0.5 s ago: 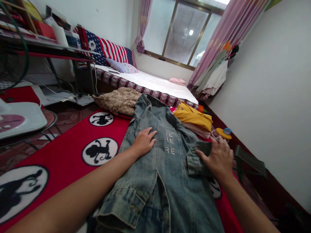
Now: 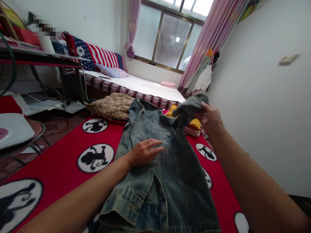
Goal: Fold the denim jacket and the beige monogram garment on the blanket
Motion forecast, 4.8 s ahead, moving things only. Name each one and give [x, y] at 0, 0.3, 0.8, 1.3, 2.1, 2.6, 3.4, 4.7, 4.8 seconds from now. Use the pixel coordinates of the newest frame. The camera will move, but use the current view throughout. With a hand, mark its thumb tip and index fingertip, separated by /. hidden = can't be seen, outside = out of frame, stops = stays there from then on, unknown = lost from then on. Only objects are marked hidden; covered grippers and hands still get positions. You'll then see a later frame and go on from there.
blue denim jacket: [153, 157] [152, 157] [150, 160] [144, 159] [144, 161] [147, 162] [146, 159] [140, 145] [140, 146]
left hand: [157, 153]/[164, 150] [150, 144]/[158, 137] [144, 139]/[146, 129] [131, 137]/[127, 134] [128, 139]/[126, 138] [118, 136]/[117, 137] [139, 116]/[141, 116] [166, 155]/[164, 143] [166, 156]/[164, 143]

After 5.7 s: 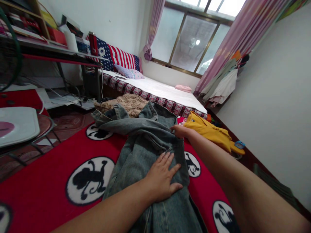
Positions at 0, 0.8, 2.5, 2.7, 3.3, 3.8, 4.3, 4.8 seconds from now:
blue denim jacket: [148, 161] [150, 164] [146, 172] [149, 177] [153, 179] [152, 179] [154, 189] [156, 184]

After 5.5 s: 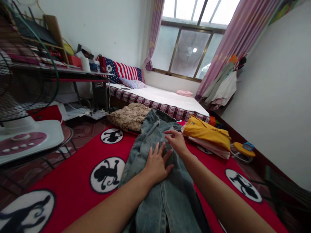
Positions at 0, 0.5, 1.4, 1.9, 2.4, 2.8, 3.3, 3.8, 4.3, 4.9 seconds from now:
blue denim jacket: [158, 165] [157, 165] [160, 164] [159, 167] [159, 178] [160, 188] [159, 187] [193, 185] [163, 146] [165, 147]
right hand: [165, 136]/[163, 133] [156, 122]/[152, 122] [173, 129]/[174, 130] [173, 139]/[174, 133] [179, 174]/[175, 163] [205, 213]/[192, 195] outside/[178, 202] unknown

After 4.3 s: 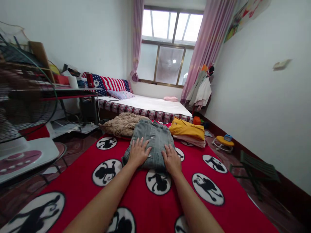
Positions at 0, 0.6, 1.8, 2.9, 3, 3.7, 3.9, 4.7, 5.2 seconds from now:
blue denim jacket: [152, 144] [153, 144] [155, 167] [155, 167] stops
left hand: [151, 145]/[149, 138] [140, 144]/[135, 138] [148, 133]/[144, 134] [152, 139]/[149, 139] [152, 139]/[149, 139] [158, 142]/[161, 138] [159, 143]/[160, 138] [159, 142]/[159, 138] [158, 142]/[157, 138]
right hand: [163, 150]/[164, 144] [169, 152]/[176, 149] [173, 146]/[178, 141] [161, 146]/[163, 144] [161, 146]/[164, 142] [160, 146]/[161, 139] [160, 146]/[162, 139] [167, 145]/[171, 138] [161, 145]/[159, 138]

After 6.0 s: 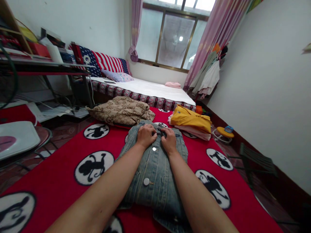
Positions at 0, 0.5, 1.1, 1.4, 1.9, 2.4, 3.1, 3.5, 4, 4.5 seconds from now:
left hand: [156, 134]/[156, 134] [154, 134]/[154, 134] [154, 133]/[157, 131] [155, 133]/[157, 131] [154, 133]/[157, 131] [154, 133]/[157, 131] [155, 133]/[157, 131] [156, 153]/[156, 141] [140, 147]/[125, 133] [138, 146]/[129, 135]
right hand: [164, 137]/[160, 130] [160, 138]/[156, 128] [156, 138]/[156, 139] [153, 147]/[155, 152] [147, 158]/[152, 166] [148, 150]/[144, 154] [170, 139]/[176, 132] [174, 142]/[181, 136] [175, 144]/[180, 138] [164, 144]/[166, 130]

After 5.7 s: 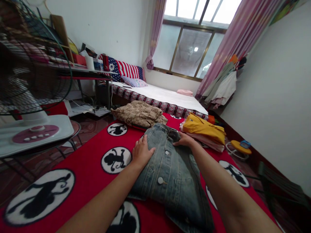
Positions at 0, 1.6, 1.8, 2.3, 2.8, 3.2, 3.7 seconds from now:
blue denim jacket: [166, 164] [228, 194] [211, 167] [214, 96] [202, 124] [203, 124] [205, 126]
left hand: [153, 147]/[146, 135] [158, 138]/[159, 136] [158, 137]/[159, 135] [158, 141]/[160, 137] [160, 141]/[162, 140] stops
right hand: [174, 145]/[175, 137] [266, 178]/[274, 177] [232, 123]/[236, 119] [238, 79]/[252, 77] [215, 127]/[222, 124] [199, 126]/[204, 124] [187, 141]/[192, 139]

